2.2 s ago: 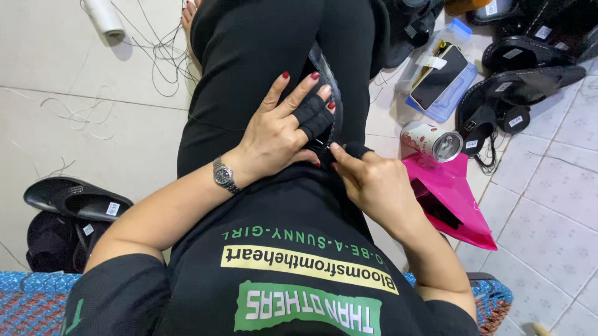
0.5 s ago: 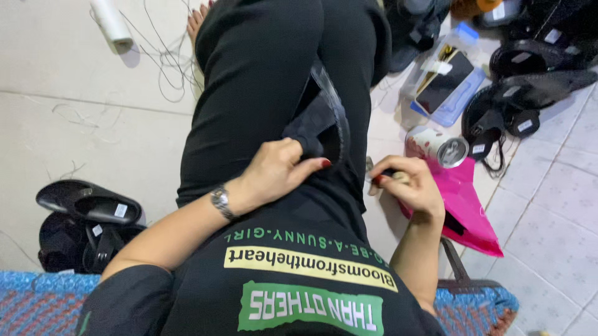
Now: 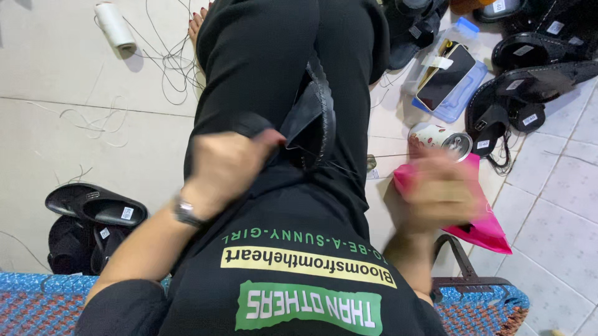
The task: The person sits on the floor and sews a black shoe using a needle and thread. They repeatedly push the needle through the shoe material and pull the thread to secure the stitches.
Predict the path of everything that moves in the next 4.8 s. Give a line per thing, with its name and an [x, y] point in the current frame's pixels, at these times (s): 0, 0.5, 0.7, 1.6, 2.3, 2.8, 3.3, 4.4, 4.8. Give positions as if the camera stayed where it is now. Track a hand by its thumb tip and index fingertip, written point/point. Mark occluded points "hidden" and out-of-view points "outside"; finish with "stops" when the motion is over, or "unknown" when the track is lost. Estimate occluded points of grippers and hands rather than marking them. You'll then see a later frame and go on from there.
black sandal with checkered strap: [314, 116] [320, 116] [320, 111] [313, 118] [318, 107] [308, 72] [268, 36] [364, 133] [307, 72]
wooden-handled sewing awl: [432, 182] [359, 176] [363, 172] [358, 169] [363, 157] [355, 139] [337, 112] [431, 162] [412, 145]
white thread spool: [116, 28] [116, 28] [116, 28] [116, 28] [116, 28] [116, 28] [116, 28] [130, 101] [138, 136]
black sewing thread: [332, 164] [326, 169] [327, 161] [315, 181] [324, 154] [310, 144] [220, 131] [276, 135] [299, 136]
left hand: [267, 139]/[243, 156] [313, 169]/[302, 162] [317, 159]/[296, 162] [304, 193]/[306, 192] [314, 152]/[297, 157] [315, 153]/[305, 157] [205, 124]/[216, 117] [138, 116]/[119, 109] [178, 99]/[148, 95]
right hand: [471, 172]/[471, 173] [339, 182]/[339, 163] [336, 170]/[337, 175] [330, 174]/[332, 155] [335, 157]/[336, 161] [335, 139]/[337, 131] [319, 111]/[345, 46] [431, 174]/[433, 148] [407, 154]/[405, 126]

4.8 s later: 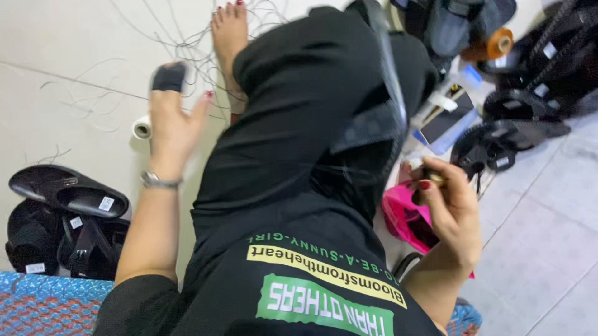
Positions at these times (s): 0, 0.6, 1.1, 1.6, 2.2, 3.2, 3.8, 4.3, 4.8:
black sandal with checkered strap: [381, 112] [381, 112] [380, 97] [369, 91] [364, 114] [360, 103] [360, 107] stops
wooden-handled sewing awl: [433, 178] [395, 170] [399, 176] [384, 166] [360, 178] [397, 204] [405, 190] [433, 203] [375, 192]
black sewing thread: [350, 172] [350, 172] [350, 172] [350, 146] [349, 174] [376, 176] [371, 176] [363, 174] [351, 177]
left hand: [220, 103]/[191, 94] [330, 171]/[341, 100] [350, 174]/[377, 115] [341, 171]/[373, 115] [315, 176]/[303, 163] [335, 175]/[352, 156] [338, 171]/[336, 159] [304, 139]/[275, 142] [341, 172]/[314, 170]
right hand: [427, 185]/[428, 160] [389, 184]/[380, 159] [397, 193]/[379, 159] [382, 183]/[371, 158] [363, 196]/[368, 185] [394, 224]/[393, 190] [380, 197]/[380, 194] [471, 198]/[483, 210] [351, 192]/[356, 178]

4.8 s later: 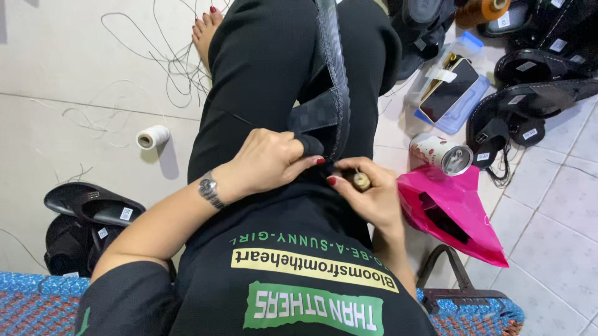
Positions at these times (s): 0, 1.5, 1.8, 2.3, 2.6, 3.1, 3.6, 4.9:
wooden-handled sewing awl: [360, 179] [366, 171] [348, 159] [340, 164] [338, 165] [336, 160] [355, 170] [381, 194]
black sewing thread: [327, 168] [326, 153] [319, 148] [316, 167] [299, 162] [322, 160] [324, 160] [343, 168]
left hand: [318, 163]/[291, 164] [323, 169]/[335, 116] [325, 171]/[335, 108] [304, 196]/[307, 186] [268, 193]/[252, 186] [314, 175]/[320, 161] [313, 176]/[317, 163] [322, 169]/[327, 145]
right hand: [335, 182]/[338, 167] [366, 192]/[347, 156] [355, 180]/[342, 156] [345, 186]/[349, 171] [350, 182]/[349, 173] [354, 181]/[346, 169] [366, 182]/[342, 168] [352, 198]/[351, 188]

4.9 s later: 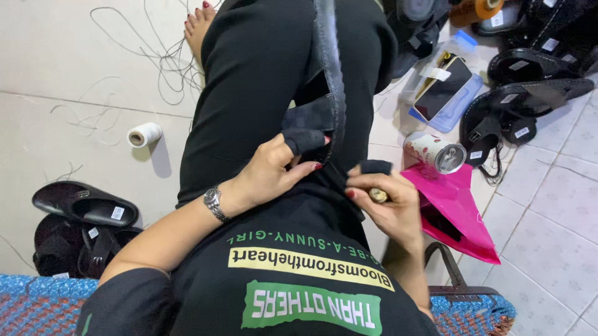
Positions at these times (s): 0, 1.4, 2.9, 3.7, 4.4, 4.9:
wooden-handled sewing awl: [377, 194] [354, 182] [366, 168] [332, 164] [374, 189] [371, 188]
black sewing thread: [338, 168] [324, 166] [322, 154] [311, 163] [347, 172] [335, 168]
left hand: [317, 169]/[322, 144] [310, 166]/[288, 168] [316, 175]/[329, 116] [302, 186]/[304, 167] [318, 179]/[329, 157] [325, 167]/[323, 146]
right hand: [348, 198]/[346, 187] [333, 179]/[340, 161] [370, 189]/[344, 157] [341, 189]/[338, 171] [390, 216]/[368, 182] [343, 194]/[345, 185]

